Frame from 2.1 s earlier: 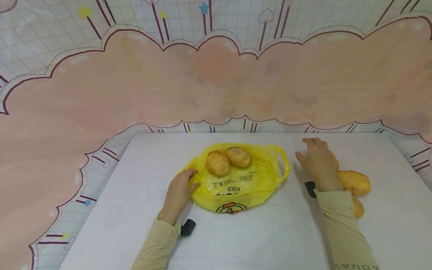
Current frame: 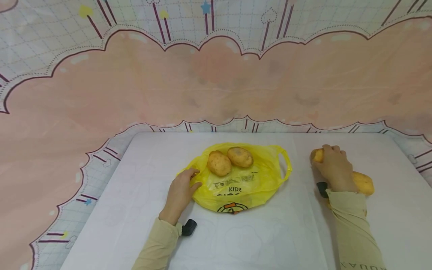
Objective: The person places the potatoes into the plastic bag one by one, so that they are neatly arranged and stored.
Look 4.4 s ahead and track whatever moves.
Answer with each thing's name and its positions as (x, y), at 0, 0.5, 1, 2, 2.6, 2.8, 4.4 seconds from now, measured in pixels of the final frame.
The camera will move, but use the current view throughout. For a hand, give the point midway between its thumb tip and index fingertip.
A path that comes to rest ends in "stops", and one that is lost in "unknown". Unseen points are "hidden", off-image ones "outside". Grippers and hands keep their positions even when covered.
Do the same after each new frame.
potato with a dark patch: (325, 157) (321, 152) (312, 148) (299, 143) (289, 139) (286, 138) (254, 157)
right hand: (315, 156) (310, 151) (302, 147) (291, 141) (281, 139) (279, 138) (244, 156)

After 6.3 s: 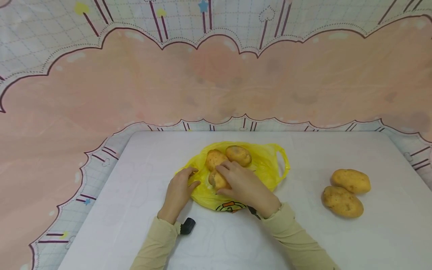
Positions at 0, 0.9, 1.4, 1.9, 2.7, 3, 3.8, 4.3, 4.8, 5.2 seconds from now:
right hand: (212, 181) (208, 187) (207, 187) (207, 186) (206, 185) (208, 184) (219, 182) (229, 181) (240, 181) (248, 180)

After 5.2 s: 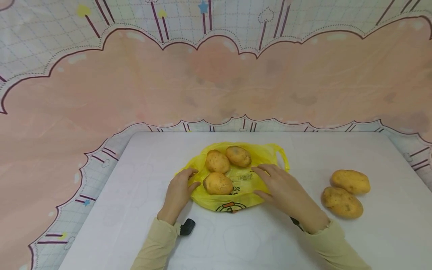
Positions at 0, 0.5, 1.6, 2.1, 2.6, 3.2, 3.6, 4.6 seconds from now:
right hand: (248, 181) (259, 181) (285, 183) (297, 187) (306, 192) (316, 198) (321, 202) (321, 202)

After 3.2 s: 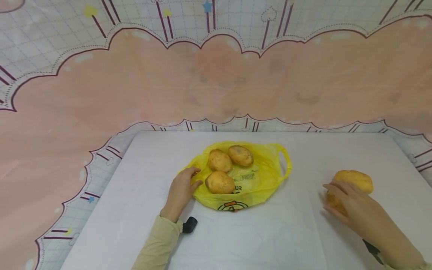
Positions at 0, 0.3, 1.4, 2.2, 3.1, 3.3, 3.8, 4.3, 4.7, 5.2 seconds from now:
speckled brownish potato: (345, 203) (344, 203) (344, 200) (329, 194) (318, 184) (316, 182) (311, 177) (305, 172) (298, 170) (290, 169)
right hand: (319, 197) (323, 202) (324, 201) (305, 192) (300, 184) (299, 182) (294, 177) (288, 174) (282, 171) (275, 173)

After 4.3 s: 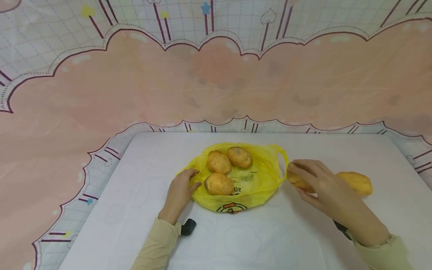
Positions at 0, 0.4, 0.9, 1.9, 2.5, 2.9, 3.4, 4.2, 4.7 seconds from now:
speckled brownish potato: (304, 177) (297, 175) (289, 173) (273, 175) (263, 175) (259, 175) (255, 177) (250, 179) (247, 180)
right hand: (287, 177) (281, 175) (274, 176) (257, 175) (248, 176) (244, 176) (240, 179) (234, 181) (232, 181)

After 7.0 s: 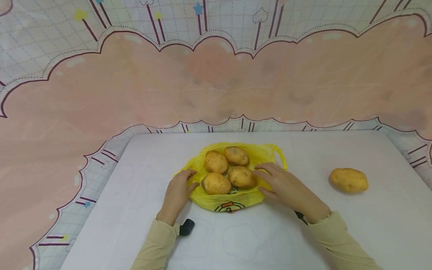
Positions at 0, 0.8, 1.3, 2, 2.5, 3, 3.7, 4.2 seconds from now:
right hand: (251, 181) (264, 183) (272, 184) (283, 183) (297, 179) (311, 178) (323, 178) (327, 178)

